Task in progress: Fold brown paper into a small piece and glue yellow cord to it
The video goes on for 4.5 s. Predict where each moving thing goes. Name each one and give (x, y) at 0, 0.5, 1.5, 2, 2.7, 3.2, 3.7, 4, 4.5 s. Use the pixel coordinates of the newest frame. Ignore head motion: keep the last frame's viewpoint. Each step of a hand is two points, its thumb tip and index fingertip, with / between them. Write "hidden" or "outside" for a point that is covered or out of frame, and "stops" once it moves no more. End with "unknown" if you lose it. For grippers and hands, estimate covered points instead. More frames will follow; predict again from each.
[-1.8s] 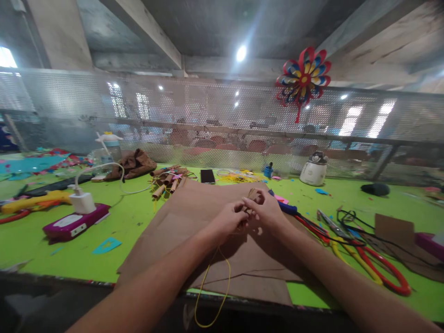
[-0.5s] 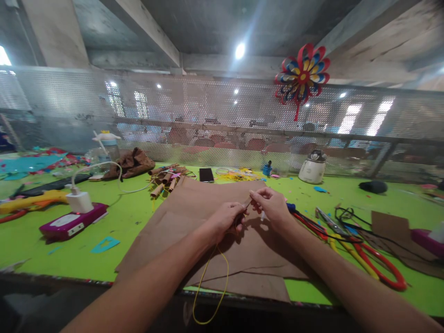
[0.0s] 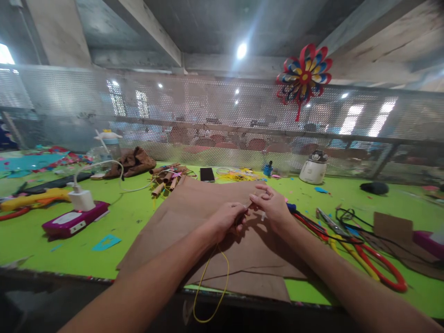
small folded brown paper piece: (246, 210) (246, 209) (247, 211) (229, 193) (225, 191) (224, 192) (225, 192) (226, 192) (228, 204)
yellow cord: (212, 286) (212, 285) (215, 280) (215, 276) (217, 274) (217, 272) (218, 271) (219, 272) (221, 266)
blue hot glue gun: (289, 207) (289, 207) (289, 207) (289, 207) (289, 207) (289, 207) (263, 199) (270, 199) (278, 186)
left hand: (219, 209)/(218, 216) (217, 207)/(219, 215) (218, 205)/(222, 208) (199, 190)/(204, 192) (194, 188)/(198, 190) (195, 190)/(200, 191) (196, 190)/(201, 192) (197, 191)/(201, 194) (201, 197)/(203, 202)
right hand: (221, 196)/(225, 188) (219, 198)/(223, 186) (221, 193)/(221, 186) (210, 216)/(211, 219) (204, 234)/(208, 240) (204, 241)/(205, 245) (235, 201)/(235, 206) (253, 208)/(247, 203) (251, 197)/(254, 194)

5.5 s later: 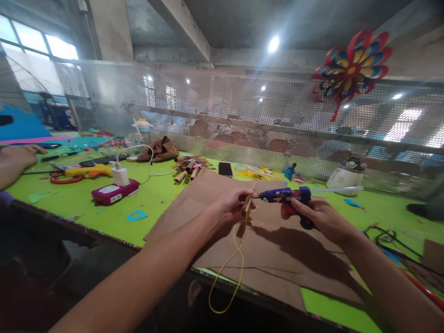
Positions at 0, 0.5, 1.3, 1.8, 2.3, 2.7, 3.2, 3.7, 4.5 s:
right hand: (261, 202)/(256, 217) (259, 202)/(255, 218) (261, 203)/(259, 220) (262, 202)/(260, 218) (263, 200)/(261, 218) (265, 201)/(260, 217) (263, 204)/(258, 220) (264, 201)/(259, 216) (267, 205)/(266, 223)

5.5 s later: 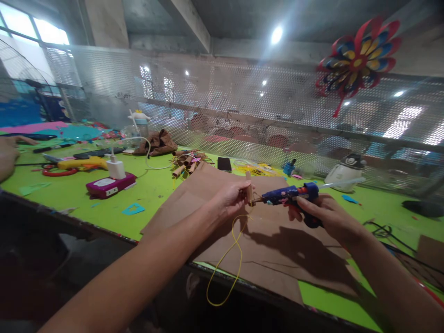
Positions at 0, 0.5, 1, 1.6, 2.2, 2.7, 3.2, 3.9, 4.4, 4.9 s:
small folded brown paper piece: (250, 191) (250, 192) (251, 193) (252, 198) (249, 192) (247, 187) (248, 191) (257, 185) (254, 183) (251, 188)
blue hot glue gun: (291, 195) (291, 194) (296, 194) (288, 196) (302, 189) (289, 194) (288, 192) (294, 197) stops
right hand: (267, 202)/(265, 219) (266, 199)/(266, 217) (272, 200)/(267, 215) (265, 200)/(260, 215) (276, 195)/(267, 208) (260, 203)/(257, 194) (261, 199)/(257, 195) (223, 203)/(221, 193) (224, 199)/(225, 212) (221, 199)/(222, 211)

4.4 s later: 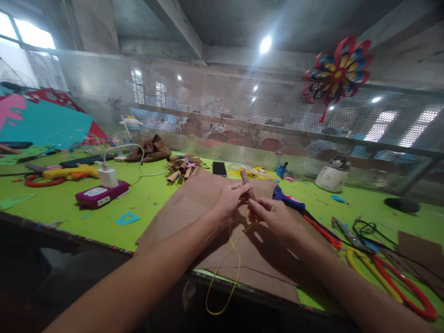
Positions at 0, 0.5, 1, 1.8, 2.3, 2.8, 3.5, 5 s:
small folded brown paper piece: (248, 187) (245, 192) (244, 192) (252, 191) (253, 193) (247, 194) (242, 193) (242, 195)
right hand: (221, 203)/(222, 216) (218, 204)/(218, 215) (218, 205)/(213, 211) (225, 196)/(224, 217) (225, 197)/(224, 218) (220, 203)/(217, 219) (216, 207)/(217, 220) (212, 215)/(212, 224)

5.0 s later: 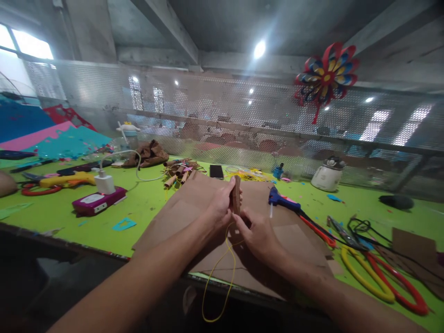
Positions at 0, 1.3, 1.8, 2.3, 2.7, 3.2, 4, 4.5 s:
small folded brown paper piece: (236, 197) (251, 200) (256, 207) (278, 181) (254, 186) (239, 188) (250, 213) (252, 213)
yellow cord: (221, 274) (223, 272) (223, 273) (229, 230) (228, 234) (229, 230) (237, 275) (237, 277)
left hand: (204, 178)/(210, 191) (222, 202)/(223, 212) (220, 191)/(225, 208) unknown
right hand: (207, 218)/(208, 226) (239, 195)/(231, 182) (235, 209)/(233, 215) (242, 186)/(243, 194) (224, 198)/(224, 206) (221, 276)/(206, 275) (229, 196)/(227, 182) (234, 195)/(229, 192)

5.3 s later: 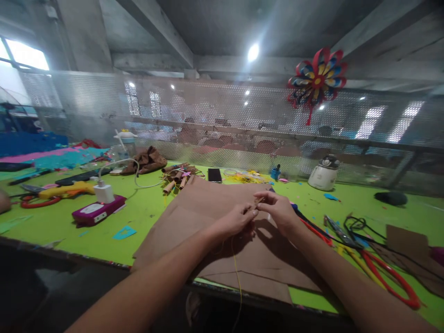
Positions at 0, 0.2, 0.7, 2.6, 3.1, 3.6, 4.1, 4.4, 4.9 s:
small folded brown paper piece: (250, 212) (250, 212) (254, 210) (232, 204) (240, 204) (239, 205) (239, 206) (235, 202) (241, 207)
yellow cord: (237, 277) (236, 276) (236, 276) (230, 247) (234, 267) (233, 266) stops
left hand: (231, 211)/(229, 217) (228, 206)/(228, 225) (228, 209)/(230, 220) (206, 203)/(211, 207) (211, 205)/(216, 208) (211, 205)/(218, 208) (211, 205)/(216, 210) (208, 203)/(212, 205) (213, 208)/(219, 212)
right hand: (227, 206)/(225, 197) (228, 205)/(227, 196) (229, 203)/(226, 193) (227, 115)/(229, 120) (218, 178)/(220, 182) (213, 181)/(213, 186) (223, 153)/(224, 155) (212, 181)/(211, 186) (226, 175)/(228, 179)

